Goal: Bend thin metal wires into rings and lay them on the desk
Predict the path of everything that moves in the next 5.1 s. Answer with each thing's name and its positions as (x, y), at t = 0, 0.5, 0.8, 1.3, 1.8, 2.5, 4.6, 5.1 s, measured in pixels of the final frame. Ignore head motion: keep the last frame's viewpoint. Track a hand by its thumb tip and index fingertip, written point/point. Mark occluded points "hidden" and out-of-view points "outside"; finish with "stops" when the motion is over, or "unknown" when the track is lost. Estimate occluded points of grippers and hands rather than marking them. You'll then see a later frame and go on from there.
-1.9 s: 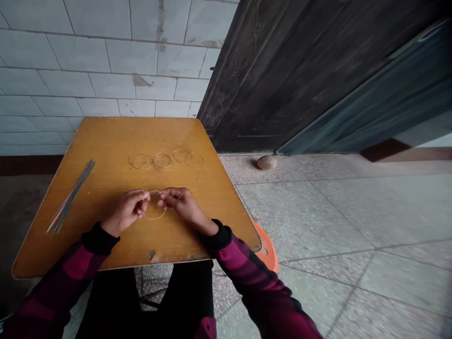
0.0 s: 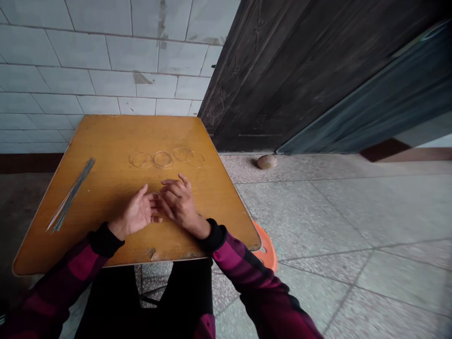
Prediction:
thin metal wire: (158, 206) (154, 202) (154, 201) (152, 197) (150, 199) (180, 177) stops
left hand: (148, 185)/(159, 197) (138, 181)/(155, 190) (135, 181)/(151, 189) (130, 179)/(148, 180) (124, 177)/(144, 181) (128, 176)/(140, 180) unknown
right hand: (161, 197)/(158, 200) (159, 195)/(155, 198) (158, 196)/(155, 198) (159, 189)/(159, 196) (156, 191)/(158, 198) (191, 168)/(190, 165) (146, 237)/(151, 236) (146, 237)/(151, 235)

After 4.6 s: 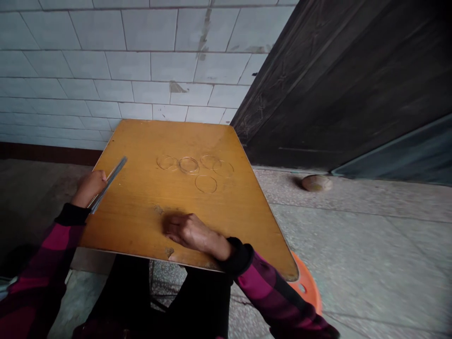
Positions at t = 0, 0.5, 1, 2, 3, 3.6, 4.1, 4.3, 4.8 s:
thin metal wire: hidden hidden hidden (182, 177) (196, 179) (194, 196) (191, 203) stops
right hand: (167, 235)/(171, 235) (166, 235)/(170, 235) (166, 235)/(170, 234) (205, 180)/(207, 178) (235, 170)/(227, 173) (222, 175)/(213, 183) (203, 185)/(203, 206) (200, 191)/(194, 200) (195, 198)/(198, 208)

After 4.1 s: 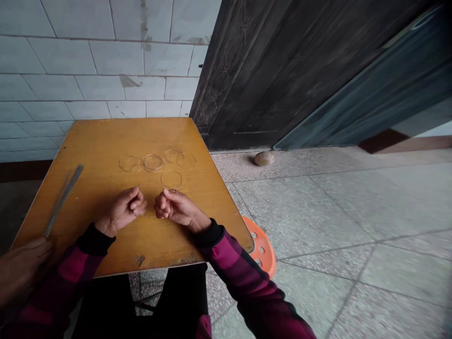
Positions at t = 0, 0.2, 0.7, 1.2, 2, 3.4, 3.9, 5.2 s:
thin metal wire: (151, 206) (150, 206) (151, 206) (152, 209) (151, 210) (149, 199) (147, 198) (149, 203)
left hand: (140, 187)/(139, 200) (140, 191)/(140, 203) (144, 196)/(146, 206) (148, 203)/(149, 213) (149, 202)/(147, 208) (144, 193)/(146, 196) (138, 188)/(139, 192) (139, 199)/(138, 201)
right hand: (161, 186)/(163, 206) (158, 192)/(154, 203) (155, 200)/(159, 209) (154, 206)/(161, 216) (159, 193)/(155, 205) (144, 218)/(146, 185) (145, 219)/(150, 178) (150, 218)/(148, 187)

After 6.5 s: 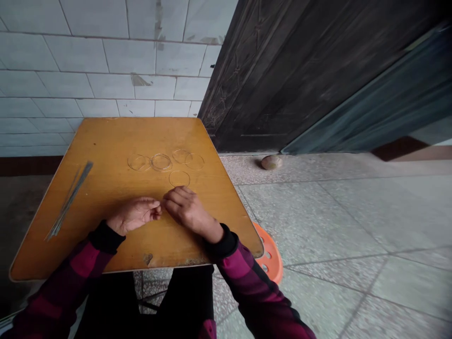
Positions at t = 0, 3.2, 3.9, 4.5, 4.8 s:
thin metal wire: (161, 206) (156, 200) (160, 198) stops
right hand: (165, 206)/(161, 208) (166, 198)/(162, 200) (166, 195)/(166, 199) stops

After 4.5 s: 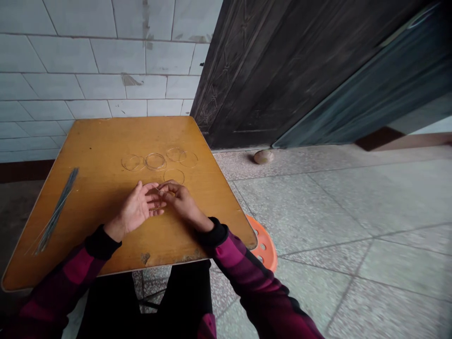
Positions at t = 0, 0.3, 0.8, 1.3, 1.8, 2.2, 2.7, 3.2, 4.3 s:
thin metal wire: (155, 196) (155, 196) (154, 196) (154, 194) (154, 194) (153, 194) (153, 198) (152, 198) (153, 185)
left hand: (142, 181)/(157, 186) (144, 183)/(155, 187) (142, 181)/(155, 185) (138, 181)/(152, 182) (144, 184)/(157, 187) (162, 217)/(149, 177) (157, 213)/(155, 181) (155, 210)/(151, 178) (149, 197)/(138, 168)
right hand: (161, 192)/(160, 197) (160, 192)/(159, 197) (159, 191)/(159, 195) (158, 193)/(157, 188) (159, 191)/(160, 195) (161, 189)/(165, 195) (159, 193)/(163, 198) (159, 192)/(162, 197) (164, 181)/(165, 185)

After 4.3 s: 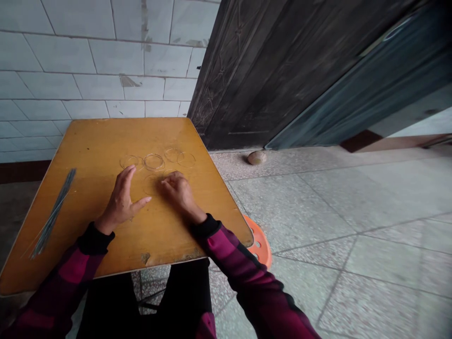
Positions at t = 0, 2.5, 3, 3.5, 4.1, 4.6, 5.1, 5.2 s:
thin metal wire: hidden (67, 196) (96, 190) (129, 183) (160, 174) (157, 177) (155, 196) (153, 201)
left hand: (149, 197)/(138, 168) (56, 205)/(58, 214) unknown
right hand: (163, 181)/(164, 185) (154, 206)/(151, 209) (153, 206)/(151, 210) (159, 191)/(153, 185) (177, 171)/(177, 172) (179, 170)/(177, 171) (189, 170)/(178, 186) (188, 173)/(178, 191)

